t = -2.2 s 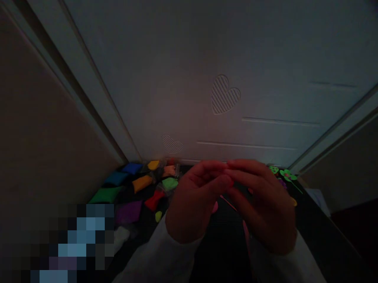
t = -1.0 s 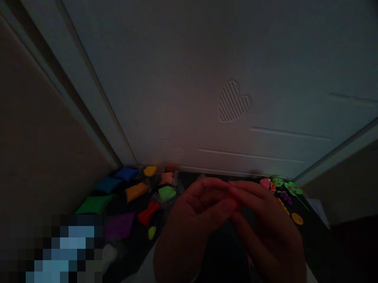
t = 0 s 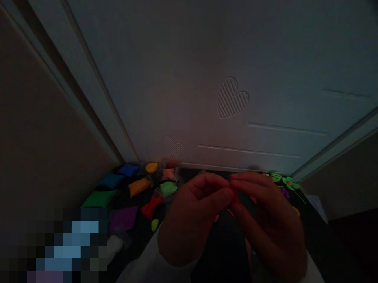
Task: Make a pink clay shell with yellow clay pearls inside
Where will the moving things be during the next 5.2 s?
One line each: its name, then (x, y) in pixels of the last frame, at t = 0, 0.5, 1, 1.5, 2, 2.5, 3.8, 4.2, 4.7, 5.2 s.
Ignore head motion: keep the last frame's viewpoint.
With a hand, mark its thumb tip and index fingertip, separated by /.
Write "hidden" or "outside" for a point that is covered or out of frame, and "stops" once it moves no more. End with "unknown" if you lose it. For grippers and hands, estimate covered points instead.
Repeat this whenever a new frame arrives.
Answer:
small red clay piece: (233, 192) (231, 189) (223, 188) (226, 186) (228, 189) (236, 198) (199, 167) (227, 186) (236, 192) (238, 195)
left hand: (234, 190)/(229, 188) (231, 185)/(226, 174) (218, 180)/(220, 168) (221, 180)/(222, 167) (226, 182)/(225, 170) (234, 194)/(230, 173) (195, 163)/(201, 161) (224, 178)/(232, 174) (230, 187)/(236, 174) (236, 189)/(232, 176)
right hand: (235, 208)/(233, 186) (230, 204)/(227, 182) (225, 197)/(221, 181) (229, 195)/(221, 179) (228, 201)/(223, 184) (233, 207)/(230, 191) (232, 191)/(226, 178) (235, 210)/(238, 187) (234, 201)/(235, 187) (236, 205)/(232, 186)

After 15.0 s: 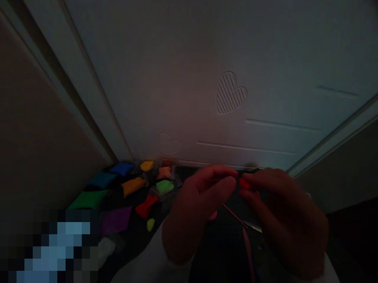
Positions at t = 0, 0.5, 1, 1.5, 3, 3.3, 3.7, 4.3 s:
small red clay piece: (243, 183) (238, 184) (238, 184) (240, 183) (240, 181) stops
left hand: (237, 181)/(241, 177) (239, 189)/(248, 175) (239, 186)/(251, 173) (240, 186)/(246, 179) (242, 180)/(247, 179) (237, 178)/(241, 177) (238, 178)/(239, 177) (231, 175)/(235, 173)
right hand: (243, 198)/(244, 182) (238, 201)/(240, 181) (238, 200)/(240, 179) (241, 196)/(243, 183) (240, 194)/(238, 177) (240, 193)/(239, 179) (241, 191)/(240, 179) (243, 194)/(244, 182)

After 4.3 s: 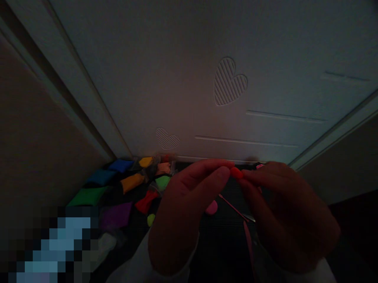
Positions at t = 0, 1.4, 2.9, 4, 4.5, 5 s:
small red clay piece: (236, 173) (233, 179) (234, 175) (234, 172) (242, 174) (246, 175)
left hand: (229, 168)/(233, 167) (232, 171)/(237, 172) (234, 173)/(234, 172) (230, 165)/(236, 169) (232, 171)/(245, 177) (218, 160)/(231, 164)
right hand: (242, 188)/(242, 176) (233, 189)/(230, 176) (235, 190)/(233, 174) (239, 186)/(241, 173) (244, 185)/(248, 169) (249, 184)/(248, 172)

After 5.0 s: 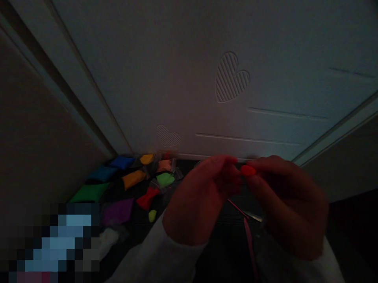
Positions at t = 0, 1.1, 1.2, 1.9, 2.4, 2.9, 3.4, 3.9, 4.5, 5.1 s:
small red clay piece: (247, 171) (211, 204) (211, 204) (212, 204) (212, 205) (213, 201) (220, 206) (214, 210) (203, 200) (202, 197)
left hand: (219, 156)/(233, 160) (96, 138)/(125, 118) (98, 142)/(126, 119) (103, 130)/(132, 114) (94, 131)/(131, 113) (101, 129)/(130, 113) (222, 199)/(219, 195) (215, 213)/(212, 204) (196, 191)/(200, 188) (196, 190)/(199, 187)
right hand: (250, 180)/(250, 168) (213, 204)/(210, 203) (213, 204)/(211, 203) (217, 206)/(212, 201) (214, 207)/(210, 205) (214, 206)/(212, 200) (219, 212)/(219, 204) (214, 220)/(212, 209) (211, 219)/(216, 189) (215, 216)/(217, 188)

